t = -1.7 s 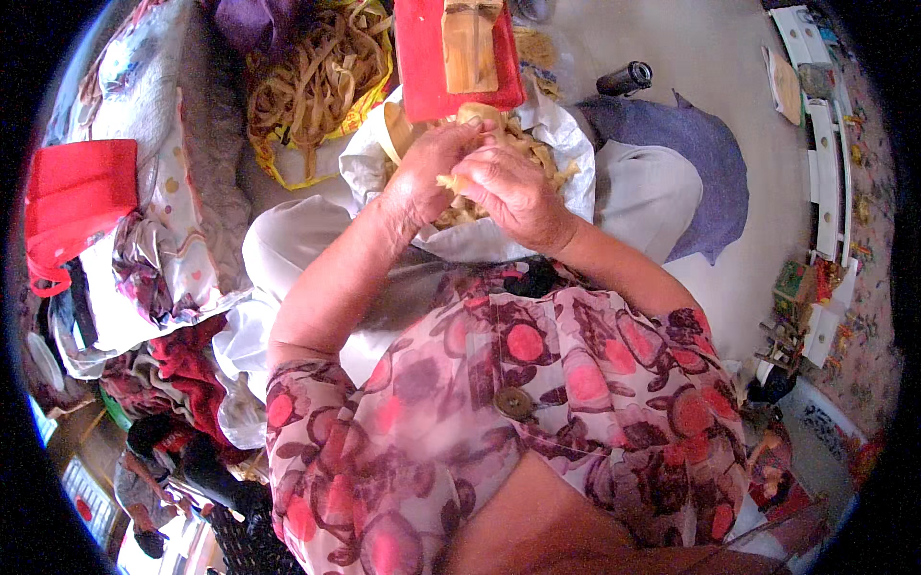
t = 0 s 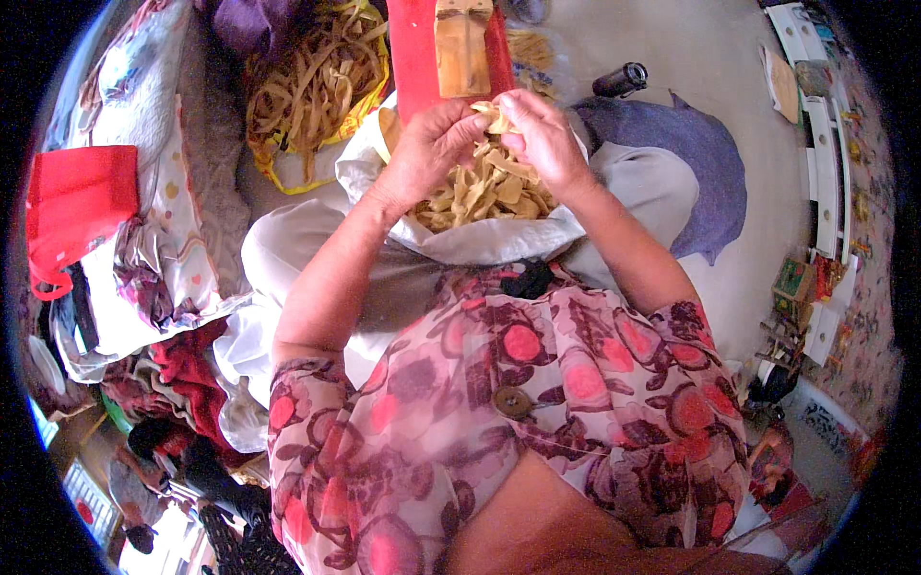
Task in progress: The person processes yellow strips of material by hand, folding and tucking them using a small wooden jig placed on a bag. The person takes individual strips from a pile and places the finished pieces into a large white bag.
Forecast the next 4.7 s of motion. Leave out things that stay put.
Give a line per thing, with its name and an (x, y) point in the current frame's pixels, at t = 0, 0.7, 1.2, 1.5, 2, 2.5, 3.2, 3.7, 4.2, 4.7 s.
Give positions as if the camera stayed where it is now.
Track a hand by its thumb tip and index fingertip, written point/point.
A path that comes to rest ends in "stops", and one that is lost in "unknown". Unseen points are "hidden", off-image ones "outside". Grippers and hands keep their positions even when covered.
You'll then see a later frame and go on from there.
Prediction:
yellow tofu-skin strip: (492, 118) (477, 141) (466, 141) (477, 80) (468, 61) (453, 133) (483, 117) (470, 135) (476, 121) (479, 111)
left hand: (480, 117)/(485, 132) (460, 156)/(479, 123) (440, 125)/(451, 105) (440, 84)/(449, 83) (444, 68)/(435, 66) (476, 154)/(485, 150) (462, 157)/(469, 142) (458, 134)/(472, 114) (460, 134)/(469, 109) (479, 129)/(478, 128)
right hand: (504, 100)/(490, 111) (476, 149)/(475, 150) (480, 161)/(492, 175) (500, 80)/(503, 91) (484, 59)/(491, 67) (461, 169)/(462, 151) (487, 125)/(487, 135) (477, 153)/(481, 144) (483, 132)/(484, 119) (495, 113)/(478, 120)

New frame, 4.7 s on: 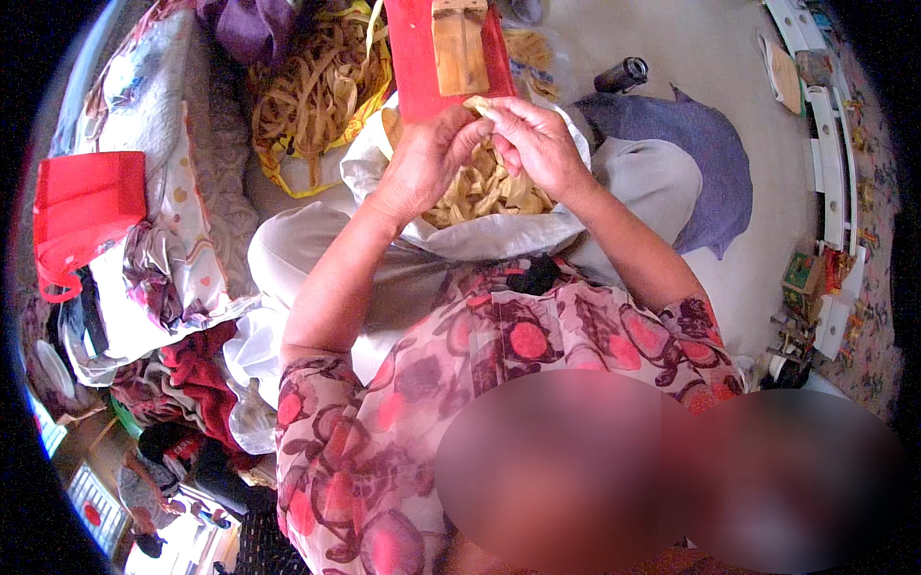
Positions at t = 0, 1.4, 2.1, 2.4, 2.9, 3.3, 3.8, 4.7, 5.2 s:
yellow tofu-skin strip: (479, 106) (482, 72) (436, 109) (406, 88) (455, 138) (461, 124) (468, 109) (487, 117) (478, 130)
left hand: (479, 124)/(479, 124) (433, 90)/(431, 75) (419, 90)/(439, 90) (432, 97)/(443, 96) (450, 140)/(463, 122) (449, 127)/(457, 90) (462, 112)/(464, 103) (471, 118)/(477, 120) (464, 143)/(472, 115)
right hand: (494, 108)/(479, 116) (500, 111)/(492, 117) (467, 143)/(463, 140) (479, 124)/(471, 122) (468, 139)/(462, 121) (475, 93)/(467, 100) (473, 122)/(474, 106) (515, 73)/(503, 98) (478, 132)/(483, 133)

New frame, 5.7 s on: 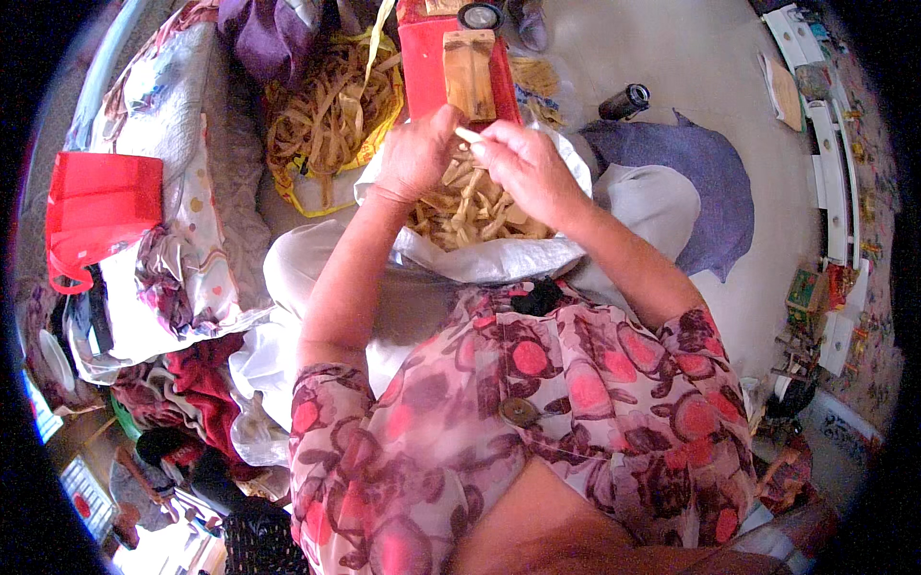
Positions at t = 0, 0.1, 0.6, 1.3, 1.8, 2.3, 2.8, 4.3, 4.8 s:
yellow tofu-skin strip: (468, 137) (466, 113) (471, 85) (498, 109) (502, 159) (554, 139) (494, 194) hidden hidden
long yellow tofu-skin strip: hidden hidden hidden hidden hidden hidden (398, 177) (708, 212) (718, 184)
left hand: (455, 133)/(451, 121) (454, 121)/(453, 110) (452, 89)/(445, 88) (450, 114)/(463, 117) (468, 183)/(472, 176) (386, 117)/(388, 108) (391, 146)/(384, 122) (516, 226)/(513, 185) (457, 142)/(462, 163)
right hand: (479, 146)/(482, 155) (491, 117)/(491, 124) (489, 81)/(491, 86) (532, 87)/(491, 100) (511, 150)/(496, 153) (565, 134)/(549, 139) (492, 195)/(492, 188) (893, 272)/(871, 282) (892, 259)/(877, 246)

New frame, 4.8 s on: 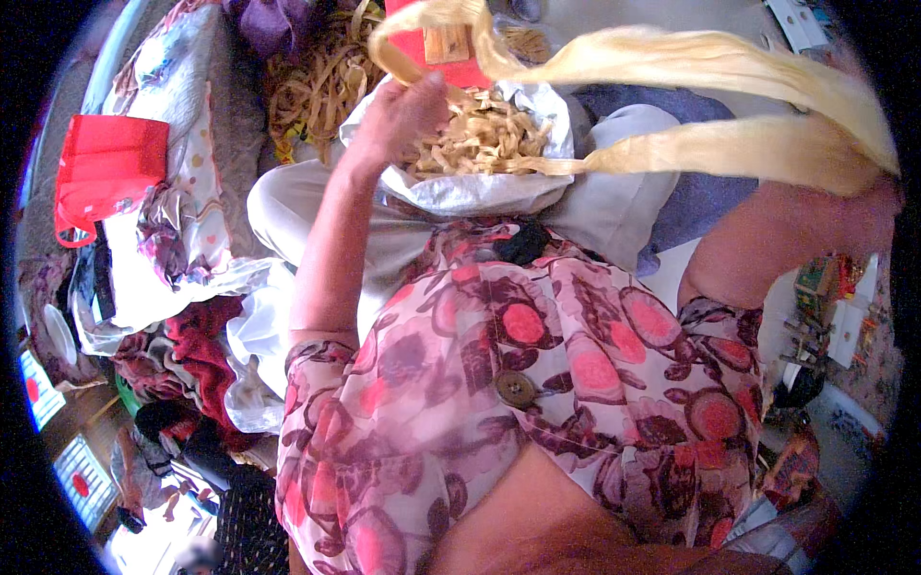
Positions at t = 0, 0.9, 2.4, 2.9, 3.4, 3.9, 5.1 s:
long yellow tofu-skin strip: (691, 72) (439, 15) (468, 76) (485, 94) (482, 97) (478, 104) (479, 80)
left hand: (438, 77)/(445, 99) (438, 71)/(456, 52) (463, 71)/(475, 72) (460, 77)/(491, 105) (480, 93)/(497, 103) (463, 93)/(470, 65) (465, 79)/(469, 73)

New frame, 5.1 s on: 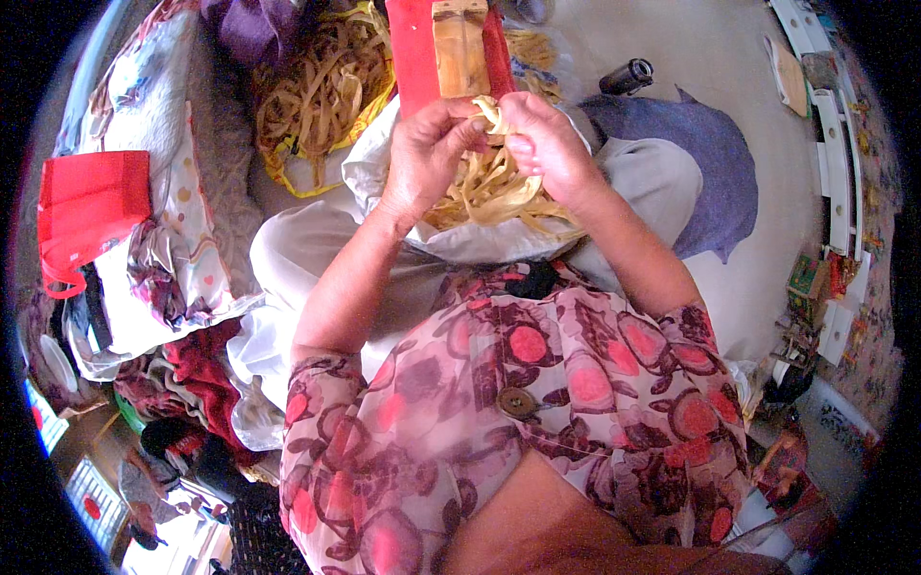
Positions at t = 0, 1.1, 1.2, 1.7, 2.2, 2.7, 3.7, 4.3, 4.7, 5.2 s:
long yellow tofu-skin strip: (491, 122) (464, 99) (477, 74) (473, 66) (431, 151) (476, 127) (476, 108) (492, 112) (490, 105) (473, 129)
left hand: (476, 121)/(480, 113) (446, 100)/(449, 87) (444, 76)/(455, 68) (441, 67)/(436, 61) (463, 134)/(492, 132) (486, 146)/(495, 153) (465, 114)/(470, 101) (476, 110)/(480, 121) (463, 110)/(454, 83) (462, 129)/(469, 108)
right hand: (516, 95)/(504, 110) (482, 111)/(490, 122) (498, 75)/(503, 87) (485, 65)/(490, 73) (448, 172)/(452, 153) (478, 123)/(480, 119) (480, 110)/(484, 102) (512, 75)/(500, 99) (513, 91)/(512, 99) (474, 142)/(486, 155)

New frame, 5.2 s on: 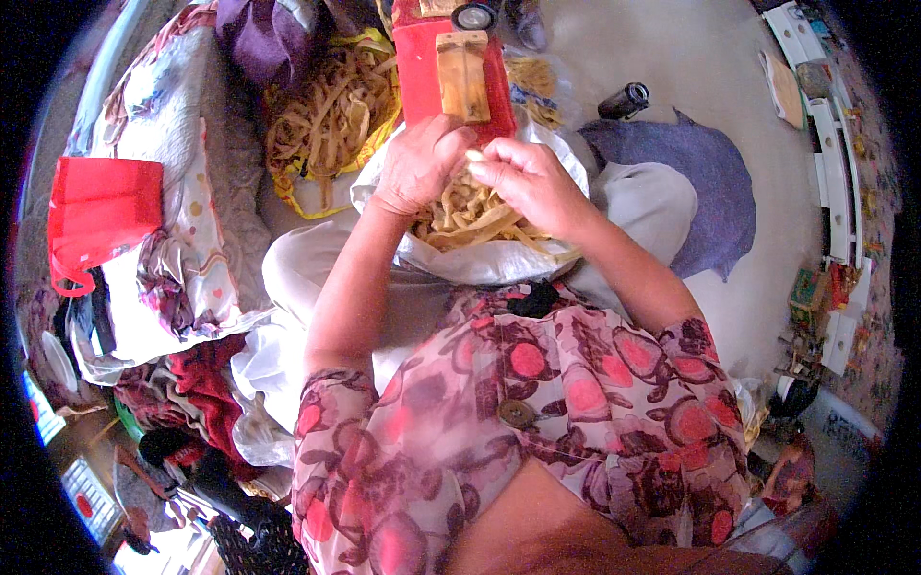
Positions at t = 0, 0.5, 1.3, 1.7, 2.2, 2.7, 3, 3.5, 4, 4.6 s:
long yellow tofu-skin strip: (473, 155) (469, 94) (467, 122) (467, 164) (475, 142) (465, 151) (490, 149) (484, 139) (498, 137) (472, 164)
left hand: (464, 155)/(470, 135) (442, 102)/(450, 93) (473, 158)/(469, 154) (465, 143)/(491, 151) (483, 169)/(492, 165) (462, 154)/(469, 133) (479, 148)/(490, 138) (475, 142)/(485, 138) (459, 147)/(455, 141) (456, 157)/(465, 137)
right hand: (474, 168)/(485, 180) (492, 96)/(496, 108) (481, 130)/(485, 119) (471, 183)/(471, 166) (480, 135)/(481, 138) (468, 154)/(469, 156) (500, 158)/(504, 139) (493, 142)/(486, 143) (532, 117)/(527, 132) (477, 178)/(484, 180)

